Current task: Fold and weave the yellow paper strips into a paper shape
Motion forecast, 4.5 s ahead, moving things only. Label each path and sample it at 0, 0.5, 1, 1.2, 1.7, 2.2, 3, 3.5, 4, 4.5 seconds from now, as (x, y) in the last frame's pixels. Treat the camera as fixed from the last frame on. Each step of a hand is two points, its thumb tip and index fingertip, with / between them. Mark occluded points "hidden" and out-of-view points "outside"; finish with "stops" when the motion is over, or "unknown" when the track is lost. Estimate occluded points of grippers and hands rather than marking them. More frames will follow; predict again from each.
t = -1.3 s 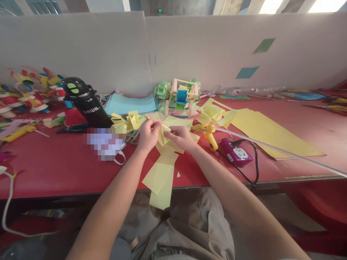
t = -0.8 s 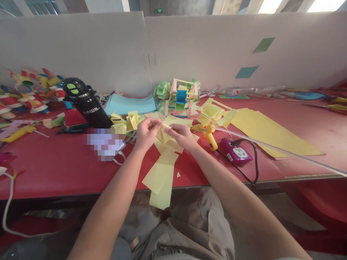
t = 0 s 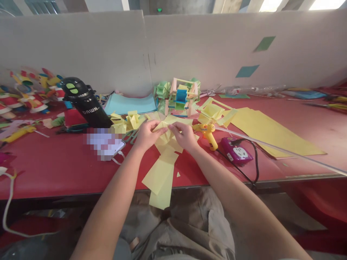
small folded yellow paper: (164, 128) (164, 127) (164, 128) (164, 129) (165, 126) (159, 123) (162, 120) (165, 124) (163, 130) (163, 127)
left hand: (169, 128)/(166, 126) (169, 133)/(166, 129) (172, 138)/(168, 131) (171, 138)/(168, 133) (160, 128)/(165, 126) (161, 124)/(162, 115) (165, 125)/(162, 121) (168, 129)/(165, 123) (163, 132)/(162, 127) (158, 123)/(153, 121)
right hand: (169, 125)/(172, 133) (171, 122)/(173, 130) (171, 122)/(171, 130) (171, 123)/(171, 130) (173, 119)/(169, 121) (168, 126)/(168, 122) (170, 124)/(172, 122) (170, 123)/(171, 125) (171, 126)/(170, 124) (172, 131)/(166, 129)

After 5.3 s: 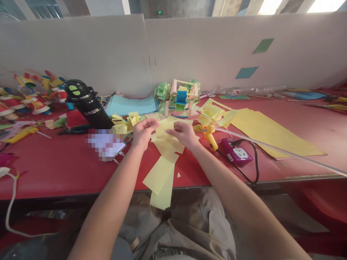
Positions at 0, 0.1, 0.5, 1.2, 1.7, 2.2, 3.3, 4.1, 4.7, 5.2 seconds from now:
left hand: (160, 123)/(157, 120) (159, 123)/(157, 119) (164, 126)/(161, 124) (169, 128)/(165, 131) (168, 127)/(166, 129) (167, 129)/(169, 127) (165, 132)/(163, 124) (166, 129)/(165, 123) (160, 119)/(159, 120) (167, 122)/(168, 124)
right hand: (166, 130)/(170, 130) (167, 130)/(172, 131) (165, 130)/(172, 133) (167, 128)/(169, 131) (170, 123)/(170, 129) (177, 117)/(177, 117) (175, 123)/(178, 125) (166, 130)/(164, 131) (165, 132)/(163, 131) (165, 132)/(168, 133)

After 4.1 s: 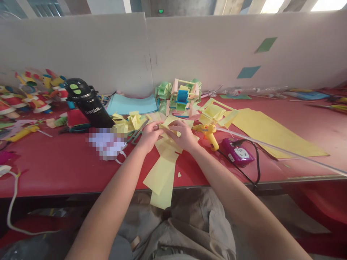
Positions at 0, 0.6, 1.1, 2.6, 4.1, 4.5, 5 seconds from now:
left hand: (167, 129)/(166, 122) (161, 118)/(159, 120) (168, 122)/(169, 124) (162, 119)/(169, 125) (169, 127)/(170, 123) (169, 127)/(169, 123) (166, 126)/(167, 124)
right hand: (167, 130)/(165, 131) (166, 132)/(164, 131) (165, 131)/(169, 132) (173, 132)/(171, 125) (171, 127)/(168, 128) (172, 128)/(169, 127) (170, 129)/(165, 128)

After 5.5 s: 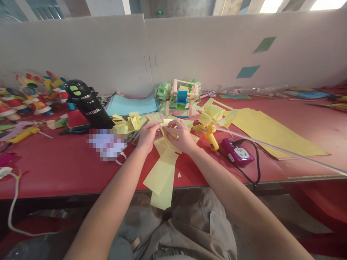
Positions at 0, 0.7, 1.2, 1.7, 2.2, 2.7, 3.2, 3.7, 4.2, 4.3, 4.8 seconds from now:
left hand: (163, 124)/(163, 123) (159, 120)/(157, 119) (160, 120)/(158, 119) (157, 120)/(155, 118) (163, 121)/(159, 118) (160, 123)/(158, 120) (157, 119)/(160, 118) (165, 128)/(162, 123) (162, 126)/(162, 123) (162, 127)/(164, 125) (163, 129)/(165, 126)
right hand: (166, 132)/(160, 129) (170, 124)/(171, 126) (169, 124)/(173, 132) (169, 125)/(173, 135) (169, 125)/(175, 134) (169, 126)/(175, 135) (171, 125)/(175, 132) (170, 125)/(171, 130) (177, 117)/(173, 124) (176, 117)/(172, 122) (171, 127)/(171, 125)

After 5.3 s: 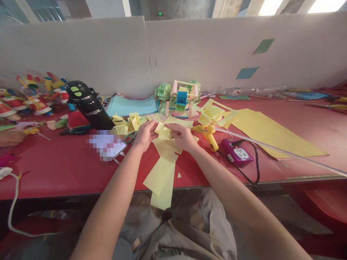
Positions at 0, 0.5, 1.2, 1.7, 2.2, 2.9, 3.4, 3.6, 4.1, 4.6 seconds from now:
left hand: (159, 123)/(159, 124) (162, 129)/(161, 122) (163, 129)/(165, 125) (162, 132)/(165, 125) stops
right hand: (173, 132)/(163, 126) (165, 135)/(161, 126) (166, 132)/(166, 133) (165, 134)/(165, 134) (164, 133)/(165, 134) (164, 133)/(165, 134) (167, 131)/(169, 131) (167, 131)/(170, 130) (168, 127)/(170, 127) (170, 126)/(173, 132)

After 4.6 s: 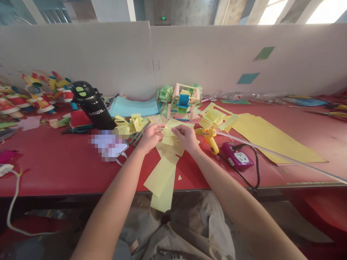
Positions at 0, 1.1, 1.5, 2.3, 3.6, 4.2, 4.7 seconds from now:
left hand: (166, 135)/(167, 127) (165, 131)/(164, 124) (167, 134)/(164, 123) (163, 132)/(167, 128) (169, 132)/(167, 129) (166, 131)/(166, 129) (161, 130)/(165, 129)
right hand: (172, 128)/(174, 134) (172, 128)/(173, 131) (173, 127)/(176, 130) (172, 130)/(173, 122) (171, 129)/(167, 126) (171, 129)/(170, 121) (173, 127)/(173, 128)

